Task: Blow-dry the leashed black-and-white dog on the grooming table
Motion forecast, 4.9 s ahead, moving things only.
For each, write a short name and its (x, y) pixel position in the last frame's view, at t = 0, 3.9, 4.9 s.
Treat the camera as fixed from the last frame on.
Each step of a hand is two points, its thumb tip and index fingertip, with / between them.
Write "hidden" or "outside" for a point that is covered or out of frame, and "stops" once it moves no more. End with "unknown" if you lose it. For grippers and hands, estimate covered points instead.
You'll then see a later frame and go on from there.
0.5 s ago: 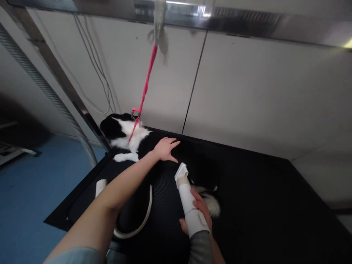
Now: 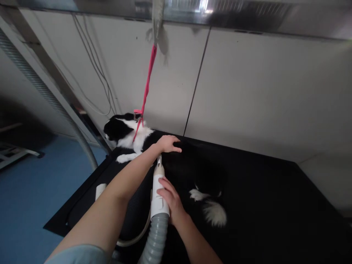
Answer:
white dryer brush nozzle with grey hose: (159, 192) (181, 197) (209, 207)
black-and-white dog: (155, 143) (155, 143) (163, 149)
left hand: (181, 151)/(180, 142) (158, 172)/(158, 170) (151, 164)/(141, 159)
right hand: (158, 201)/(156, 192) (172, 217)/(184, 202) (199, 224)/(217, 212)

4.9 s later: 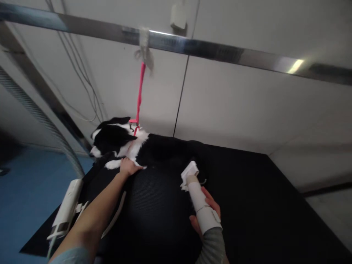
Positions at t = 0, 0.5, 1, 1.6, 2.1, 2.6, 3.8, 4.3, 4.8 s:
white dryer brush nozzle with grey hose: (198, 197) (184, 194) (194, 212) (200, 213) (189, 197) (176, 176) (168, 201) (176, 208) (177, 212)
black-and-white dog: (154, 150) (160, 151) (165, 150) (167, 144) (161, 141) (160, 139) (161, 150) (163, 147) (165, 148)
left hand: (142, 166)/(132, 162) (152, 177)/(142, 180) (161, 174)/(158, 184) (164, 166)/(159, 172) (158, 163)/(153, 169) (154, 166)/(151, 169) (148, 171)/(150, 179) (150, 176)/(147, 180) (146, 177)/(143, 182)
right hand: (190, 212)/(205, 200) (183, 206)/(192, 194) (203, 222)/(208, 211) (212, 225)/(213, 214) (197, 204)/(202, 197) (179, 186)/(186, 174) (171, 214)/(179, 198) (183, 222)/(188, 209) (184, 219)/(188, 207)

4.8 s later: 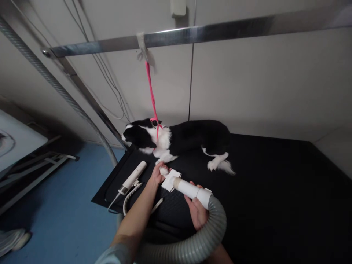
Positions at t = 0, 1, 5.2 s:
white dryer brush nozzle with grey hose: (189, 189) (193, 167) hidden
black-and-white dog: (179, 138) (182, 132) (168, 134)
left hand: (164, 162)/(161, 166) (170, 150)/(170, 144) (183, 146)/(181, 140)
right hand: (194, 195)/(199, 187) (192, 181)/(200, 165) unknown

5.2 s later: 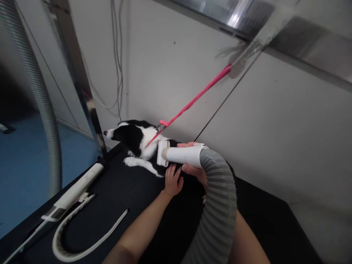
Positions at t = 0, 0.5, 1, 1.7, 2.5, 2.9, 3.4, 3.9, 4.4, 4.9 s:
white dryer brush nozzle with grey hose: hidden hidden hidden (199, 153) (190, 146) (197, 152) (241, 175) (263, 197) (287, 220) (273, 211)
left hand: (180, 177)/(181, 168) (177, 174)/(178, 166) (176, 172)/(178, 169) (169, 161)/(157, 152) (175, 166)/(178, 166) (177, 167)/(177, 172) (192, 159)/(188, 149) (222, 193)/(227, 181) (223, 170)/(218, 160) (203, 170)/(199, 154)

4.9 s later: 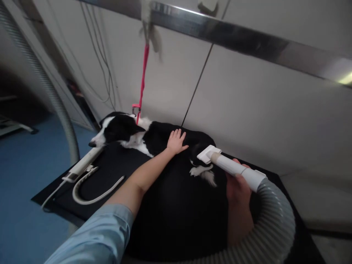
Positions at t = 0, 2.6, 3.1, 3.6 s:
white dryer brush nozzle with grey hose: (231, 166) hidden hidden (176, 166)
black-and-white dog: (159, 139) (171, 140) (173, 143) (181, 141)
left hand: (188, 147)/(185, 133) (134, 142)/(133, 142) (133, 145)/(126, 145) (154, 155)/(150, 157)

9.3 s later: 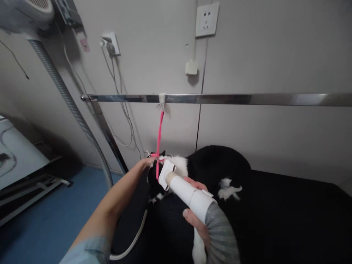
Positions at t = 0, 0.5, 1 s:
black-and-white dog: (201, 169) (201, 185) (218, 197)
left hand: (164, 159)/(162, 161) (155, 191)/(157, 198) (187, 217)/(192, 225)

